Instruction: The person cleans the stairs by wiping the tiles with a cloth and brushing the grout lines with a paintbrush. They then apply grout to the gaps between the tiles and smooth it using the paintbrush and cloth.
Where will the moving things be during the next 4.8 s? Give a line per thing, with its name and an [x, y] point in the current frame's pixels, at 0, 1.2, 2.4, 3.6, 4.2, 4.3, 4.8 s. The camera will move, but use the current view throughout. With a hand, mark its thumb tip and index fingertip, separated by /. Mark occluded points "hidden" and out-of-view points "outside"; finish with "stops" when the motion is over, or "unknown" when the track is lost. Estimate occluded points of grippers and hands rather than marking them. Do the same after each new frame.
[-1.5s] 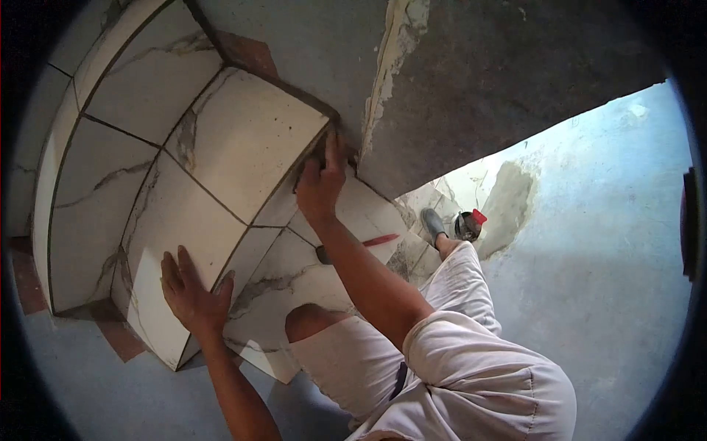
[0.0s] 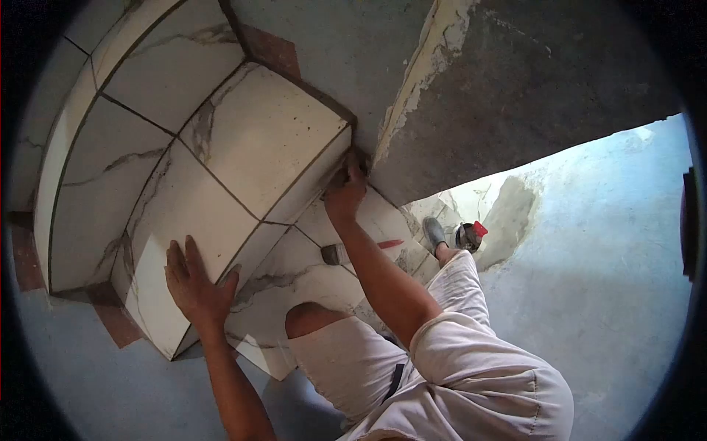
small worn wiping cloth: [341, 173] [335, 169] [334, 178] [283, 250] [295, 230] [284, 248] [289, 240]
right hand: [344, 165]/[352, 141] [338, 153]/[347, 133] [339, 162]/[347, 148] [285, 260]/[279, 245] [301, 244]/[287, 229] [297, 247]/[283, 235] [299, 245]/[286, 236]

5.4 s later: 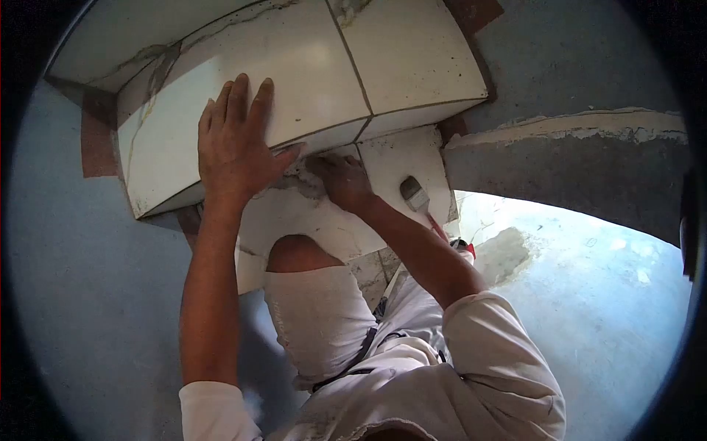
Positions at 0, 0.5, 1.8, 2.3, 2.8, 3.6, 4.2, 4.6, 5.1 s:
small worn wiping cloth: [318, 165] [331, 158] hidden [235, 198] [243, 193] [299, 242] [325, 263] [317, 266] [309, 268]
left hand: [290, 139]/[268, 78] [287, 141]/[267, 78] [288, 141]/[256, 90] [255, 265]/[219, 237] outside outside unknown
right hand: [335, 170]/[321, 156] [346, 163]/[334, 152] [290, 192]/[292, 167] [235, 209]/[220, 196] [243, 207]/[225, 194] [310, 286]/[285, 264] [335, 257]/[321, 264] unknown

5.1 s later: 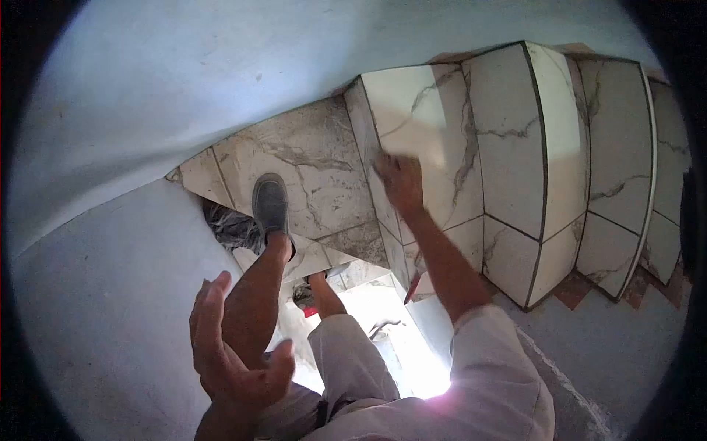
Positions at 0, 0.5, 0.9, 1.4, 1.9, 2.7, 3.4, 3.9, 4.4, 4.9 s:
small worn wiping cloth: [382, 164] [395, 154] [404, 202] [401, 160] [389, 95] [395, 112] [417, 198] [428, 207] [439, 235] [418, 256]
left hand: [283, 336]/[211, 284] [287, 330]/[235, 275] [270, 320]/[228, 270] [265, 317]/[229, 269] [277, 329]/[240, 277] [272, 317]/[245, 266] [289, 326]/[256, 278] [341, 329]/[316, 282] [336, 325]/[308, 279] [362, 329]/[339, 285]
right hand: [382, 168]/[380, 153] [385, 160]/[385, 141] [390, 200]/[391, 182] [378, 175]/[391, 148] [360, 100]/[385, 77] [369, 115]/[392, 93] [414, 190]/[445, 180] [431, 211]/[458, 202] [435, 236]/[459, 225] [417, 262]/[440, 246]

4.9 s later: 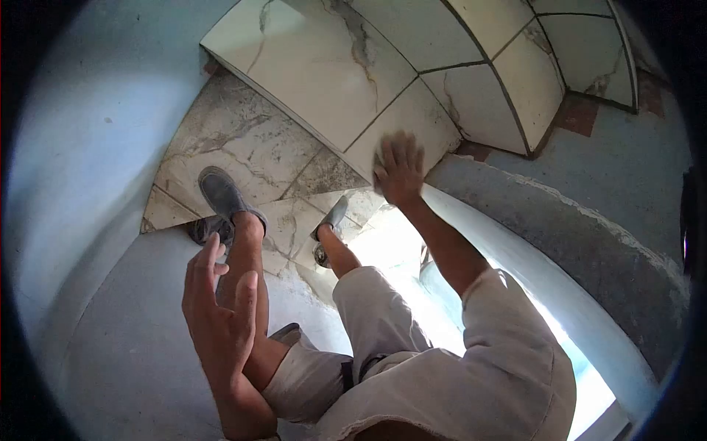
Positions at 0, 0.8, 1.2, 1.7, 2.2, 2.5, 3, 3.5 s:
small worn wiping cloth: [389, 158] [384, 200] [392, 191] [392, 169] [291, 160] [254, 107] [252, 117] [252, 117]
left hand: [248, 269]/[213, 233] [261, 257]/[230, 219] [270, 253]/[241, 208] [253, 252]/[228, 211] [166, 256]/[164, 252] [222, 249]/[212, 244] [228, 230]/[221, 219] [204, 245]/[197, 234]
right hand: [374, 163]/[388, 133] [394, 186]/[424, 186] [412, 180]/[411, 178] [402, 164]/[422, 147] [275, 167]/[276, 155] [241, 133]/[238, 108] [363, 220]/[366, 216] [368, 213]/[375, 205]

